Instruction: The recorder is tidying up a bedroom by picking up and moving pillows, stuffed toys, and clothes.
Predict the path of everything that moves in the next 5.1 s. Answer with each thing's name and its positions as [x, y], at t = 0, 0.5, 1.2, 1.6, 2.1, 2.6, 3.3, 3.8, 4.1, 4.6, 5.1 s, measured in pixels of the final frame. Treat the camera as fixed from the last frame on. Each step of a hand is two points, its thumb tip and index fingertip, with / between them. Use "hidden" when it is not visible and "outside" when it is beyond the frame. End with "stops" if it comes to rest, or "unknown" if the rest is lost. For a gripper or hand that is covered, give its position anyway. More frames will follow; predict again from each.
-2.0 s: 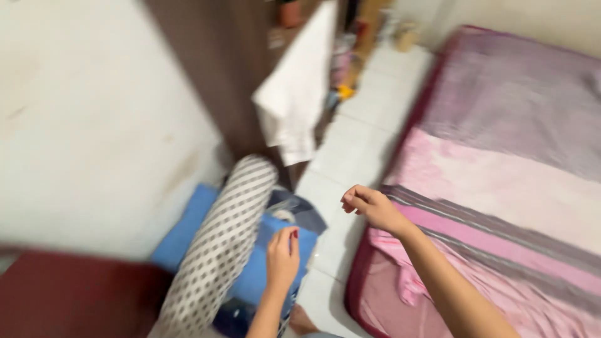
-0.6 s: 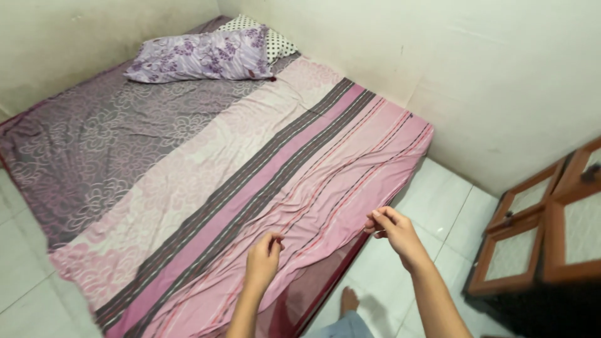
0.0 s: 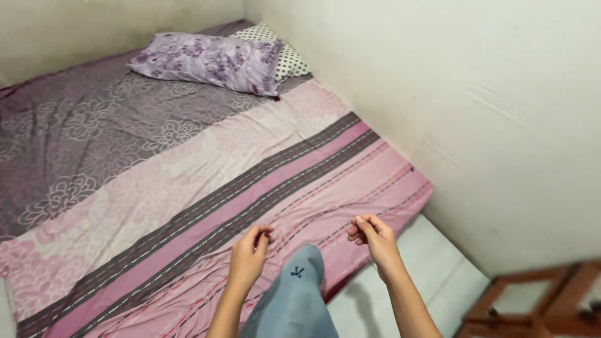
purple floral pillow: [211, 62] [211, 62] [211, 62] [211, 62] [211, 62] [211, 62] [207, 48] [200, 1] outside outside [177, 32]
left hand: [265, 235]/[269, 231] [263, 157]/[265, 155] [240, 100]/[243, 99] [234, 52]/[236, 52] [234, 21]/[235, 21] [224, 29]/[224, 30] [213, 66]/[216, 67] [210, 22]/[207, 18] outside outside [191, 70]/[182, 72]
right hand: [360, 218]/[353, 223] [334, 125]/[329, 132] [314, 68]/[311, 75] [288, 36]/[285, 41] [268, 19]/[267, 24] [256, 28]/[262, 30] [257, 43]/[265, 50] outside outside outside outside

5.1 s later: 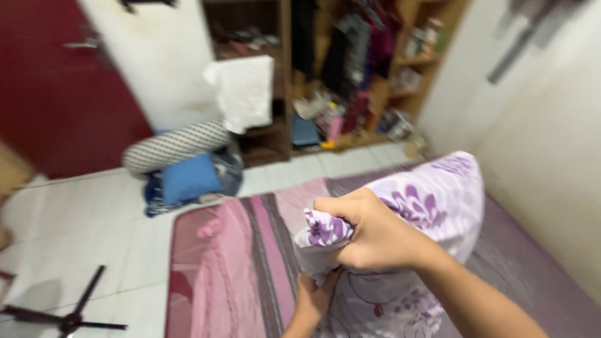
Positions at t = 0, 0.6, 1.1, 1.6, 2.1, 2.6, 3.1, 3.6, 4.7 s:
purple floral pillow: [399, 253] [202, 146] [189, 147] [184, 121] [176, 121] [152, 104] [139, 89] [136, 96] hidden
left hand: [338, 269]/[337, 259] [181, 153]/[179, 141] [142, 135]/[133, 126] [128, 138]/[119, 131] [126, 145]/[123, 137] [93, 95]/[91, 92] [138, 87]/[134, 87] [137, 115]/[137, 116] [304, 150]/[308, 153]
right hand: [329, 244]/[329, 227] [216, 118]/[182, 45] [178, 94]/[167, 82] [169, 83]/[164, 74] [166, 84]/[164, 73] [175, 63]/[181, 60] [191, 81]/[194, 73] [185, 105]/[187, 104] [297, 217]/[294, 220]

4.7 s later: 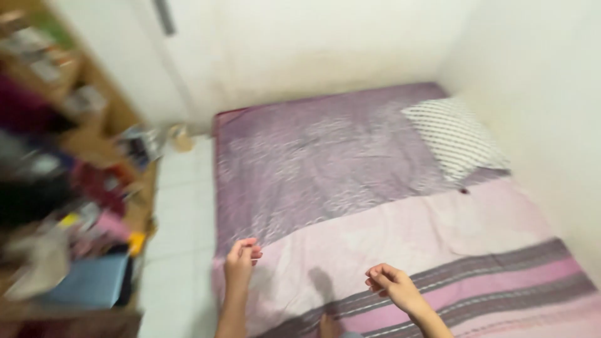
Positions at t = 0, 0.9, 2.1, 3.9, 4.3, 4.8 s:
white pillow with black squares: [455, 136] [455, 136] [455, 136] [476, 117] [524, 161] [538, 200]
left hand: [249, 244]/[255, 240] [354, 125]/[360, 124] [447, 88]/[450, 91] unknown
right hand: [373, 270]/[368, 275] [447, 127]/[440, 130] [500, 144]/[494, 147] [508, 145]/[518, 152] [543, 189]/[558, 201] [508, 208]/[523, 224]

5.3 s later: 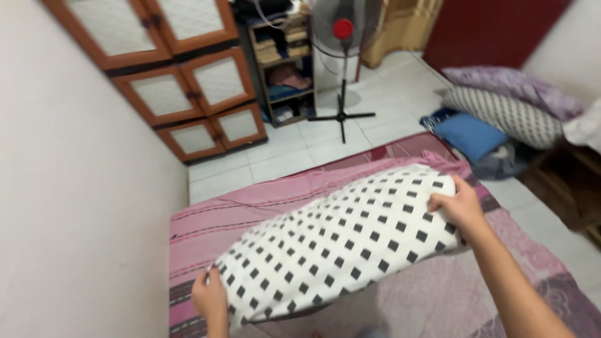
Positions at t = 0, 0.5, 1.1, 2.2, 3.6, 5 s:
white pillow with black squares: [336, 242] [406, 186] [443, 157] [463, 106] [564, 106] [582, 138]
left hand: [213, 267]/[206, 271] [290, 180]/[282, 183] [345, 150]/[341, 157] [382, 94]/[379, 99] [503, 86]/[506, 86] [481, 163]/[479, 167]
right hand: [432, 206]/[435, 186] [511, 180]/[519, 167] [541, 150]/[546, 143] [555, 92]/[567, 86] outside [427, 112]/[428, 119]

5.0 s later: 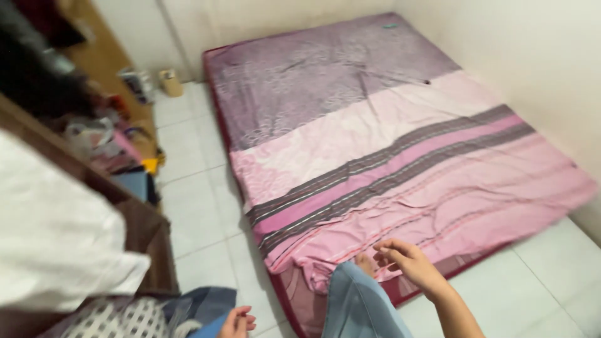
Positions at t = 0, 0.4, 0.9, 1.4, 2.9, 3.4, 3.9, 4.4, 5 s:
small green tube: [390, 26] [390, 26] [390, 26] [390, 26] [390, 26] [390, 26] [391, 25] [392, 38] [401, 82]
dark red hair clip: [426, 82] [426, 82] [426, 82] [426, 82] [426, 82] [426, 82] [426, 82] [426, 82] [433, 92]
left hand: [244, 306]/[249, 299] [249, 214]/[254, 211] [341, 116]/[346, 115] [333, 84]/[336, 81] outside outside/[385, 1] [383, 29]/[386, 28] [389, 42]/[389, 41] [395, 83]/[395, 85]
right hand: [383, 252]/[374, 253] [399, 209]/[390, 209] [443, 106]/[434, 109] [443, 58]/[435, 63] outside [418, 0]/outside [393, 30]/[391, 29] [389, 69]/[390, 70] [429, 95]/[433, 97]

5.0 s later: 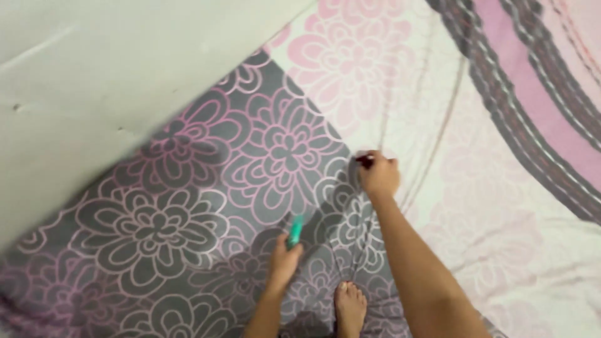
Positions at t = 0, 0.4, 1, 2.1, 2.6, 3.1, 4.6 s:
small green tube: [295, 232] [308, 269] outside hidden hidden hidden hidden
dark red hair clip: [364, 161] [476, 224] outside hidden hidden hidden hidden
left hand: [299, 249]/[290, 240] [312, 285]/[297, 266] outside outside unknown
right hand: [359, 168]/[366, 157] [472, 229]/[467, 216] outside unknown

